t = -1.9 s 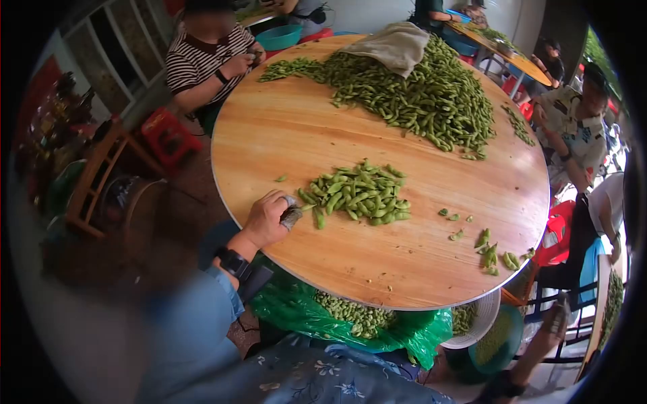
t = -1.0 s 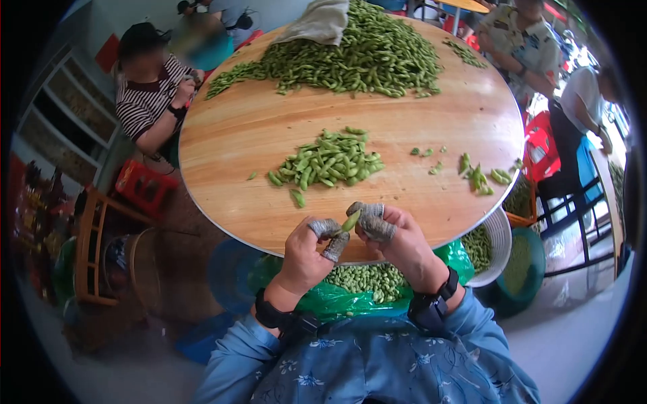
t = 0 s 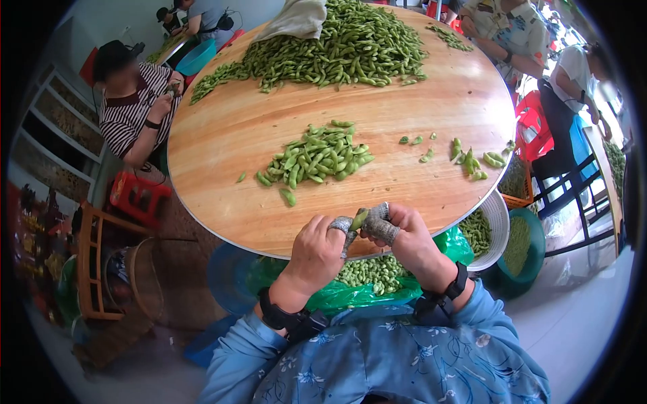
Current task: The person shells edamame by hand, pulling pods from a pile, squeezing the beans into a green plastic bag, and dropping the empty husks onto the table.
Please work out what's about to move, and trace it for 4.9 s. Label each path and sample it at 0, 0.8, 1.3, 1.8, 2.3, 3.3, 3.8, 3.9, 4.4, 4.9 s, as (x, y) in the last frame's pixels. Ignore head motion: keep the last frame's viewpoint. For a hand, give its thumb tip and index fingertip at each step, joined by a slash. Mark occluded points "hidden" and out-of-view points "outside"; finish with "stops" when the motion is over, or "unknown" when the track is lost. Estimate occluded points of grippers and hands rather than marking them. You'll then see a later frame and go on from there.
yellowish edamame pod: (358, 220) (368, 227) (373, 225) (372, 221) (363, 235) (428, 183) stops
short green edamame pod: (288, 197) (288, 197) (288, 197) (288, 197) (288, 197) (297, 199) (362, 231) (363, 228) (412, 177) (447, 134)
left hand: (342, 240)/(342, 227) (360, 231)/(367, 235) (363, 242)/(369, 234) (365, 238)/(367, 233) (359, 241)/(369, 236) (296, 207)/(289, 204) (358, 243)/(362, 237) (361, 243)/(365, 239) (326, 229)/(324, 221) (261, 189)/(255, 183)
right hand: (367, 222)/(363, 225) (375, 237)/(371, 233) (381, 227)/(378, 227) (375, 233)/(372, 234) (376, 254)/(371, 238) (390, 231)/(386, 217) (376, 222)/(367, 221) (379, 221)/(369, 219) (466, 182)/(468, 171) (405, 223)/(405, 209)

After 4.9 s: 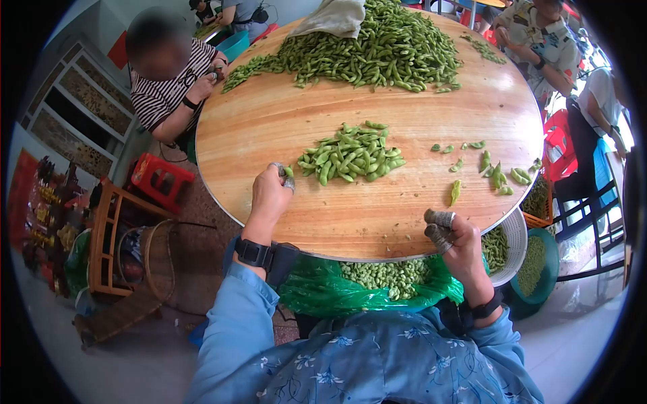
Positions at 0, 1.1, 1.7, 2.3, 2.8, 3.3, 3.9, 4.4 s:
green edamame pod: (288, 172) (390, 207) (396, 212) (407, 229) (402, 228) (400, 231) (406, 225) (407, 227)
left hand: (290, 182)/(284, 176) (384, 218)/(388, 206) (389, 231)/(391, 228) (389, 247)/(392, 240) (390, 227)/(395, 243) (384, 223)/(400, 241) (394, 245)/(390, 241) (395, 251)/(388, 243)
right hand: (431, 230)/(432, 216) (396, 221)/(392, 209) (416, 227)/(412, 211) (420, 236)/(411, 235) (411, 235)/(406, 231) (415, 237)/(405, 230) (422, 235)/(413, 236) (427, 235)/(416, 240)

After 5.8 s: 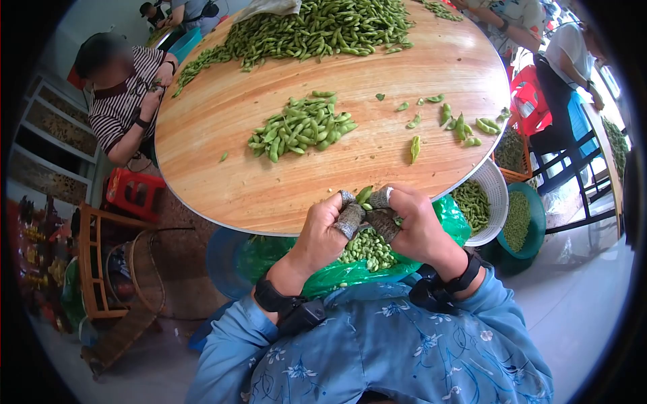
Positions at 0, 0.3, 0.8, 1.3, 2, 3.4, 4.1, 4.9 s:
green edamame pod: (364, 196) (364, 206) (368, 207) (365, 211) (365, 210) hidden hidden hidden
left hand: (360, 209)/(364, 214) (360, 212)/(368, 215) (358, 223)/(358, 214) (359, 215)/(358, 208) (358, 211)/(357, 204) (346, 252)/(345, 248) (346, 246)/(348, 239) (351, 215)/(352, 221)
right hand: (376, 221)/(374, 206) (384, 228)/(379, 214) (384, 228)/(384, 216) (375, 228)/(376, 215) (375, 213)/(366, 197) (476, 214)/(475, 203) (414, 239)/(407, 231) (371, 215)/(362, 211)

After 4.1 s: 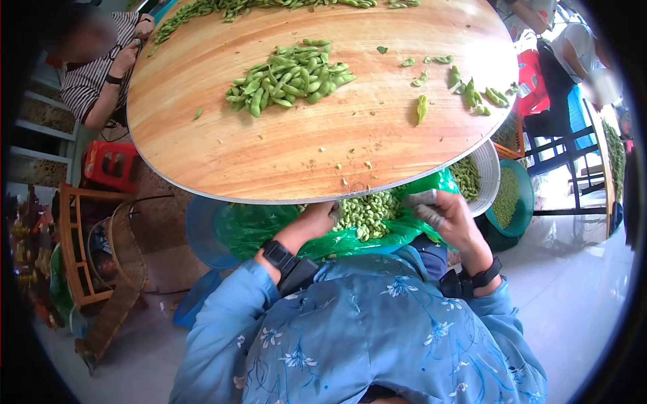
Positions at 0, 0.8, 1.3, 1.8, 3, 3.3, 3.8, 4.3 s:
green edamame pod: hidden (361, 173) (359, 180) (358, 161) (359, 186) hidden hidden hidden
green edamame pod: hidden hidden hidden hidden hidden (251, 102) (253, 102) (293, 120)
left hand: (335, 213)/(337, 206) (355, 183)/(355, 189) (362, 191)/(355, 198) (344, 183)/(352, 161) (349, 199)/(354, 199) (358, 227)/(377, 208) (263, 111)/(248, 99) (273, 131)/(275, 130)
right hand: (418, 212)/(410, 202) (383, 183)/(369, 178) (371, 193)/(366, 186) (370, 169)/(361, 162) (366, 205)/(367, 193) (432, 183)/(429, 170) (381, 158)/(380, 145) (363, 162)/(352, 144)

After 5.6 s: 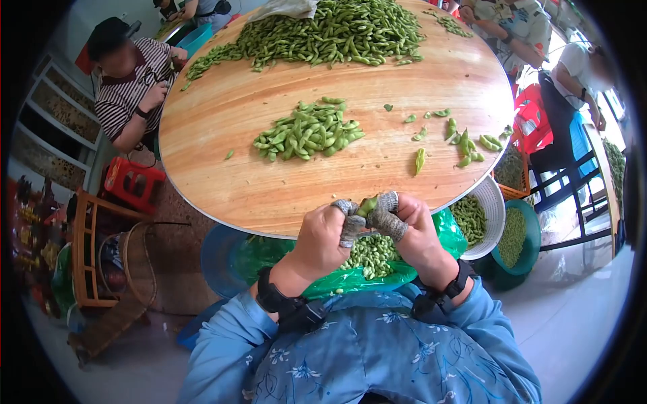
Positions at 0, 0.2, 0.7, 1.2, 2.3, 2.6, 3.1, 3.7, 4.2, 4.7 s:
green edamame pod: (367, 206) (363, 215) (372, 211) (365, 200) (360, 210) (367, 207) (358, 210) (357, 214) (450, 153) (450, 153)
left hand: (356, 219)/(354, 210) (352, 215)/(354, 219) (369, 224)/(365, 224) (363, 218)/(359, 209) (359, 222)/(369, 213) (366, 220)/(357, 203) (360, 208)/(360, 205) (361, 221)/(362, 205) (346, 170)/(341, 160) (352, 194)/(352, 186)
right hand: (374, 217)/(367, 212) (376, 220)/(367, 212) (380, 221)/(369, 214) (370, 211)/(364, 208) (373, 217)/(371, 215) (374, 214)/(374, 215) (370, 220)/(368, 221) (373, 218)/(368, 216) (441, 175)/(441, 163) (389, 189)/(379, 180)

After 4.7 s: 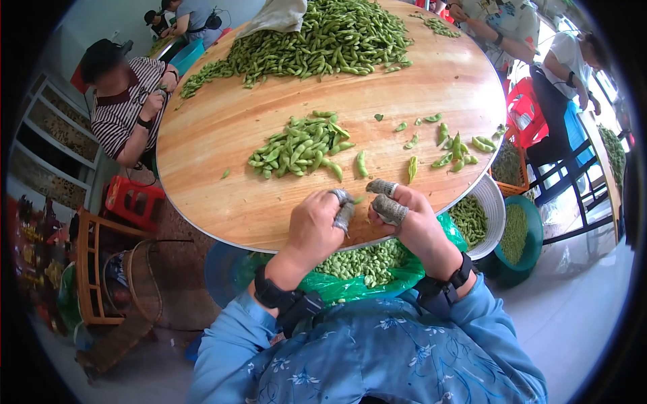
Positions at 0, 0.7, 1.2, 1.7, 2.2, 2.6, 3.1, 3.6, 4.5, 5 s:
green edamame pod: (355, 201) (367, 213) (363, 218) (364, 214) (363, 214) (362, 211) (357, 216) (358, 211) (359, 212) (352, 221)
left hand: (345, 208)/(344, 200) (353, 233)/(350, 223) (351, 238)/(351, 225) (350, 222)/(357, 229) (349, 217)/(362, 221) (352, 232)/(351, 220) (344, 218)/(356, 214) (348, 220)/(359, 218) (348, 218)/(363, 227) (356, 231)/(365, 226)
right hand: (380, 201)/(371, 192) (382, 217)/(373, 215) (376, 218)/(371, 218) (380, 219)/(369, 208) (371, 222)/(364, 215) (369, 217)/(364, 212) (361, 227)/(358, 221) (363, 227)/(359, 221) (367, 222)/(362, 221) (366, 234)/(362, 225)

